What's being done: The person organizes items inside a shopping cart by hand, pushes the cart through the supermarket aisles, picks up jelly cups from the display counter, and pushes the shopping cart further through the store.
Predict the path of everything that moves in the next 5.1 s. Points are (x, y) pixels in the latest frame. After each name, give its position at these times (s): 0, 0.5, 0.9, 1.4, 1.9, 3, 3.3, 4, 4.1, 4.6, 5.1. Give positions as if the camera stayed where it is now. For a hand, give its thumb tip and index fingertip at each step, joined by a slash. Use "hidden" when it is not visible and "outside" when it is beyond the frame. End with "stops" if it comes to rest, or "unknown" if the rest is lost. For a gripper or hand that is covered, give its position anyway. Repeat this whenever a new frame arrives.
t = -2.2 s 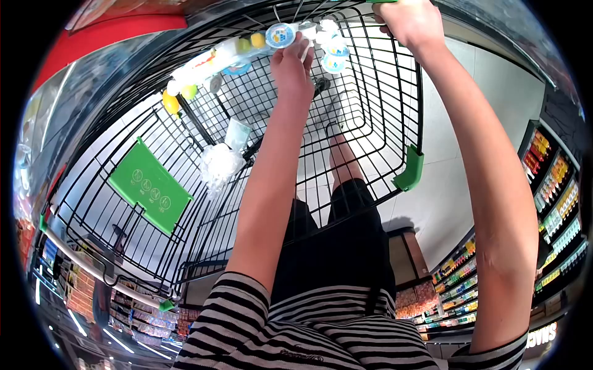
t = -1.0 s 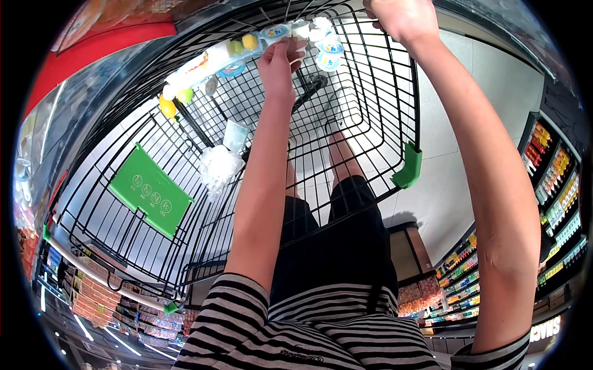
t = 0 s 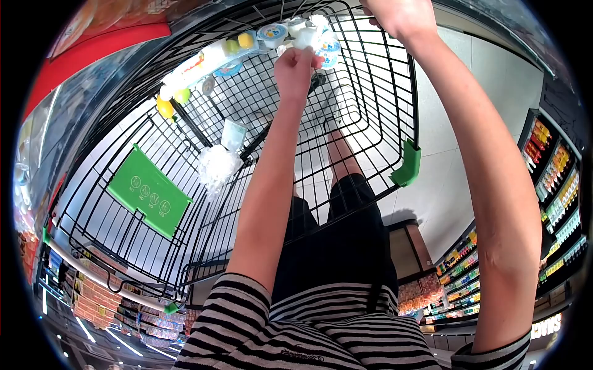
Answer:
yellow jelly cup with white lid: (285, 50) (285, 50) (285, 50) (285, 50) (285, 50) (289, 51) (289, 51) (298, 45) (293, 25) stops
jelly cup with blue lid: (328, 59) (328, 59) (328, 59) (328, 59) (325, 58) (310, 24) (319, 21) stops
jelly cup with blue lid: (329, 44) (329, 44) (327, 42) (296, 22) (301, 24) (301, 24) (301, 24) (301, 24) hidden hidden hidden
jelly cup with blue lid: (307, 36) (321, 20) (321, 20) (321, 20) (321, 20) (321, 20) hidden hidden hidden hidden hidden
left hand: (308, 48)/(313, 53) (324, 47)/(323, 55) (333, 40)/(340, 54) (303, 29)/(314, 32) (330, 63)/(335, 78) (313, 32)/(323, 41) (303, 58)/(305, 71) (299, 49)/(306, 58) (294, 32)/(305, 37) (303, 40)/(307, 41) (304, 55)/(278, 58)

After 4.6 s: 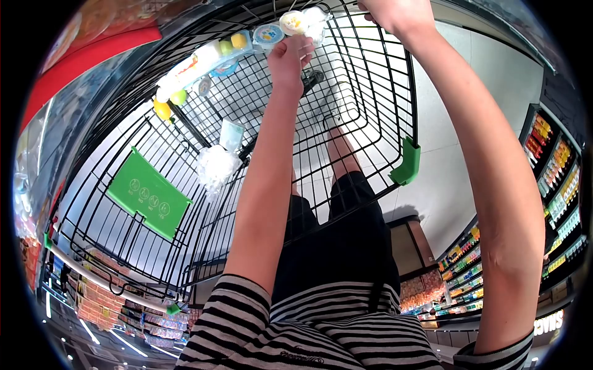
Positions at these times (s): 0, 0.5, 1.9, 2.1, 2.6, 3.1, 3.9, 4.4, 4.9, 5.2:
black wire shopping cart with green trim: (255, 140) (254, 140) (212, 151) (214, 152) (210, 168) (211, 172) (184, 208) (180, 208) (183, 202) (177, 207)
white translucent jelly cup: hidden (285, 50) (160, 94) (162, 94) stops
left hand: (298, 38)/(302, 39) (300, 53)/(273, 57) (167, 105)/(156, 104) (167, 109)/(153, 106) (147, 222)/(138, 211) (99, 245)/(89, 258) (81, 236)/(86, 237) (79, 232)/(84, 237) stops
right hand: outside outside outside/(368, 7) outside/(366, 5) outside/(371, 5) outside/(374, 6) (374, 6)/(375, 20) stops

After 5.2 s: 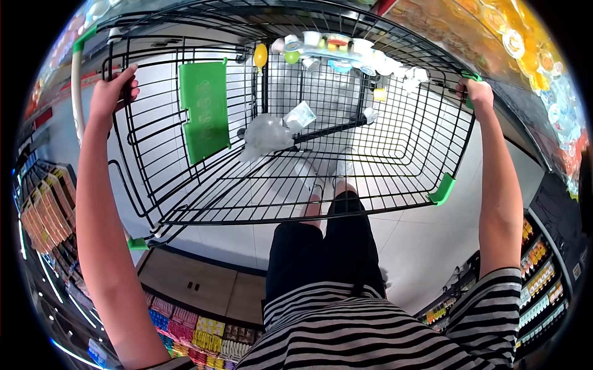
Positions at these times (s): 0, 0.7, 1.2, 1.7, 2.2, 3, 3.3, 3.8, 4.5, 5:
black wire shopping cart with green trim: (287, 118) (294, 134) (306, 138) (317, 133) (339, 114) (338, 127) (344, 123) (337, 121) (331, 129) (332, 132)
right hand: (462, 82)/(460, 88) (463, 81)/(462, 86) (463, 80)/(462, 87) (462, 81)/(461, 88) (463, 82)/(463, 91) (462, 91)/(458, 103) (460, 91)/(459, 103) (459, 91)/(464, 107) (460, 91)/(459, 107) (464, 90)/(466, 106)

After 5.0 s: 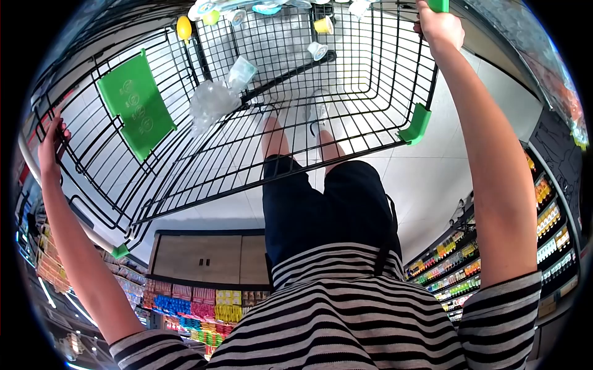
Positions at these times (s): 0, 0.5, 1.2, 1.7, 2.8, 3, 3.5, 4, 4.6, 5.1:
black wire shopping cart with green trim: (241, 88) (238, 92) (245, 97) (243, 99) (249, 97) (249, 96) (235, 93) (223, 92) (221, 87) (227, 82)
left hand: (57, 118)/(62, 121) (57, 117)/(61, 124) (57, 117)/(61, 124) (35, 175)/(29, 175) (279, 220)/(274, 215) (265, 222)/(260, 213) (189, 227)/(188, 224) (176, 186)/(182, 177) (186, 174)/(192, 177) (224, 85)/(222, 81)
right hand: (422, 1)/(430, 20) (423, 2)/(432, 21) (421, 0)/(426, 21) (420, 2)/(428, 20) (422, 0)/(428, 8) (423, 1)/(427, 9) (419, 2)/(423, 11) (417, 4)/(424, 20) (416, 2)/(417, 17) (417, 7)/(417, 14)

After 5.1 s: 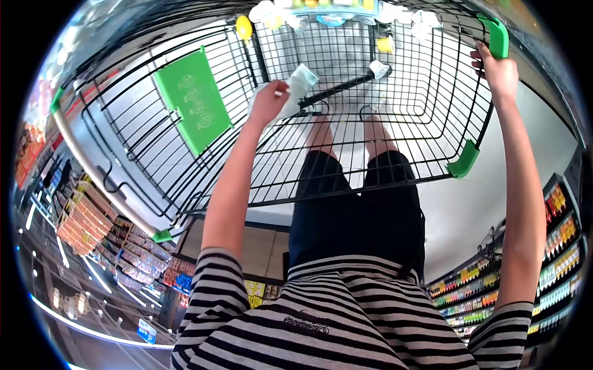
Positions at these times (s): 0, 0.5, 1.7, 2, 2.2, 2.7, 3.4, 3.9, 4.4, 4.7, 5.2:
black wire shopping cart with green trim: (292, 92) (296, 96) (300, 78) (299, 80) (296, 79) (294, 81) (293, 82) (297, 82) (295, 84) (299, 83) (303, 83)
white translucent jelly cup: (265, 10) (265, 10) (265, 10) (265, 10) (265, 10) (273, 20) (276, 13) (288, 35) stops
long blue jelly multipack: (329, 7) hidden (323, 18) (324, 36) (333, 51) (323, 65) (323, 65) (323, 65) (320, 80) (325, 65) (269, 42)
clear strip pack of colorful jellies: hidden hidden hidden (325, 31) (319, 59) stops
left hand: (288, 94)/(285, 89) (305, 84)/(289, 70) (318, 21)/(323, 23) (326, 41)/(328, 41) (313, 44)/(310, 49) (287, 17)/(279, 14) (299, 20)/(284, 8) (297, 37)/(292, 31) (327, 82)/(332, 68) (343, 72)/(330, 61) (258, 25)/(271, 27)

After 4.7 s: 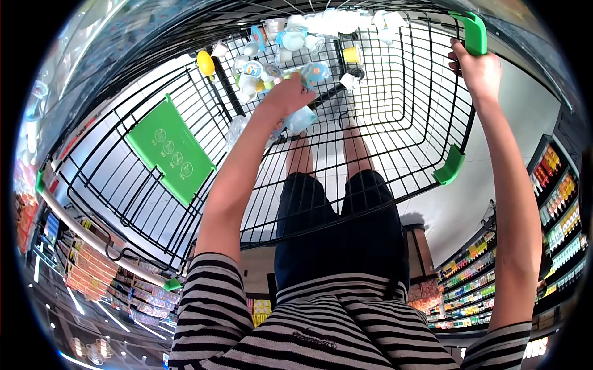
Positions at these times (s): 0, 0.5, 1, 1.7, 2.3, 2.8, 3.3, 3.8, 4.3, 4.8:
black wire shopping cart with green trim: (269, 122) (273, 122) (255, 123) (235, 156) (235, 184) (227, 217) (206, 234) (180, 265) (187, 263) (180, 245)
long blue jelly multipack: (293, 92) (231, 79) (213, 72) (207, 70) stops
left hand: (313, 96)/(298, 86) (217, 63)/(231, 62) (272, 123)/(268, 121) (319, 238)/(300, 234) (319, 243)/(298, 234) (305, 260)/(292, 255) (283, 258)/(257, 259) (253, 276)/(227, 274) (241, 267)/(219, 269) (217, 322)/(219, 327)
right hand: (453, 42)/(456, 54) (453, 42)/(455, 56) (452, 41)/(462, 52) (445, 132)/(450, 121) (426, 183)/(439, 164) (386, 206)/(432, 179) (338, 218)/(369, 162) (285, 250)/(253, 233) (244, 250)/(243, 225) (199, 238)/(203, 222)

